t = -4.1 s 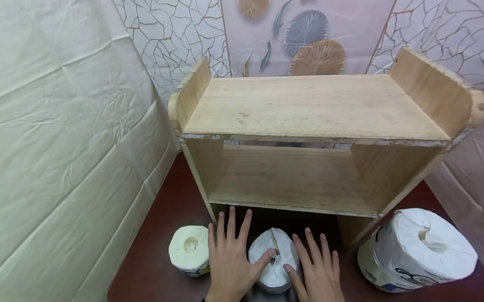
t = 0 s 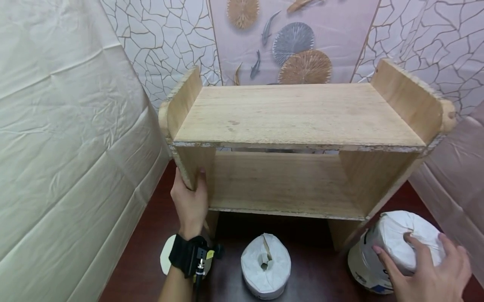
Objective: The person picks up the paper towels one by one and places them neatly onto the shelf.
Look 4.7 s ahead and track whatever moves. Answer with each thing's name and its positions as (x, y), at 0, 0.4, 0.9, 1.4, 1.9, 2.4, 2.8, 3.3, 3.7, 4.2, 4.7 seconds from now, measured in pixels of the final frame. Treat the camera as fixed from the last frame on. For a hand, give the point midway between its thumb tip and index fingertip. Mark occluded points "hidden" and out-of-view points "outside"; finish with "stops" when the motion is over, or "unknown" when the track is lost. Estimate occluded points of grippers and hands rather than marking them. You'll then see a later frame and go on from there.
large white wrapped toilet paper roll with black logo: (403, 249) (403, 249) (405, 251) (407, 254) (401, 258) (396, 259) (382, 252) (369, 236) (359, 221) (352, 210) (348, 204)
right hand: (398, 243) (397, 244) (405, 251) (409, 257) (405, 260) (395, 261) (382, 258) (370, 246) (360, 230) (349, 218) (345, 211)

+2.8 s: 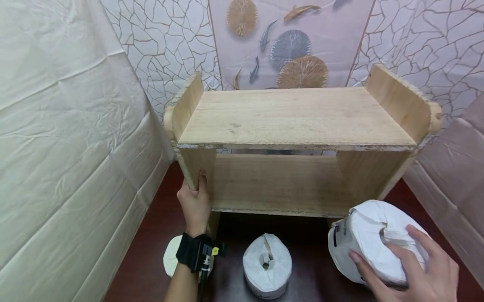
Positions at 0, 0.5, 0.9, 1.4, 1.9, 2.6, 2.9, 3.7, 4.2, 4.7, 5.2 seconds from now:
large white wrapped toilet paper roll with black logo: (377, 243) (365, 229) (355, 215) (349, 206) (345, 201) (332, 184) (329, 184) stops
right hand: (378, 252) (366, 240) (356, 225) (346, 214) (342, 208) (331, 190) (329, 188) (325, 179) (320, 168) (320, 169) (325, 169)

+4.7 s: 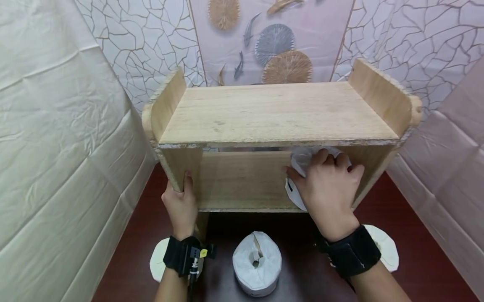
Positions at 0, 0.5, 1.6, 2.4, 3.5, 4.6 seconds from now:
right hand: (307, 165) (311, 165) (317, 168) (320, 169) (301, 141) (315, 154)

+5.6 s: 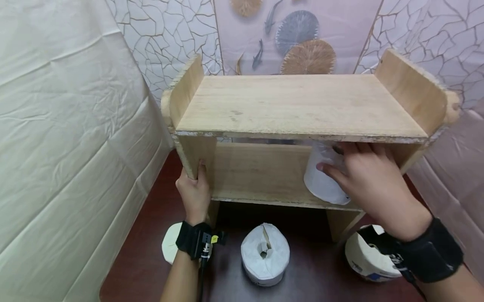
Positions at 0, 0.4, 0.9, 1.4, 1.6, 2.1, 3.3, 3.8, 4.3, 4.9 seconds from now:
right hand: (330, 153) (326, 146) (319, 144) (326, 154) (330, 154) (330, 150) (338, 162) (336, 163) (329, 158) (328, 154)

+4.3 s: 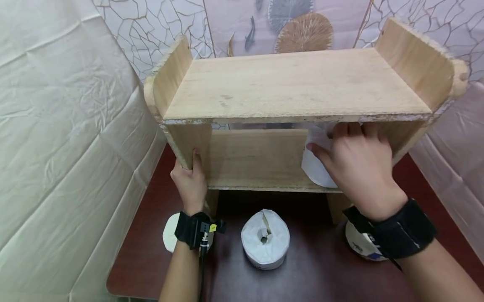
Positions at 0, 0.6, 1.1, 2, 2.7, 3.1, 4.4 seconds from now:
right hand: (327, 143) (326, 139) (331, 144) (338, 148) (325, 146) (332, 143) (340, 144)

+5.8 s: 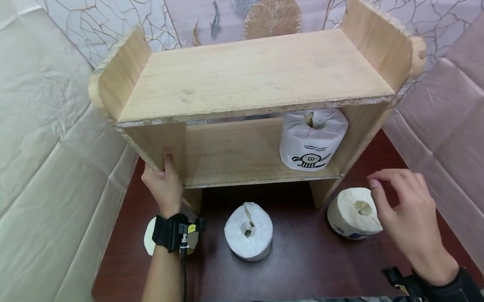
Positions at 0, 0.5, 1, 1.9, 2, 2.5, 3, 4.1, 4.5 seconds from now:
right hand: (375, 180) (383, 194) (374, 204) (350, 213) (349, 212) (350, 210) (352, 212) stops

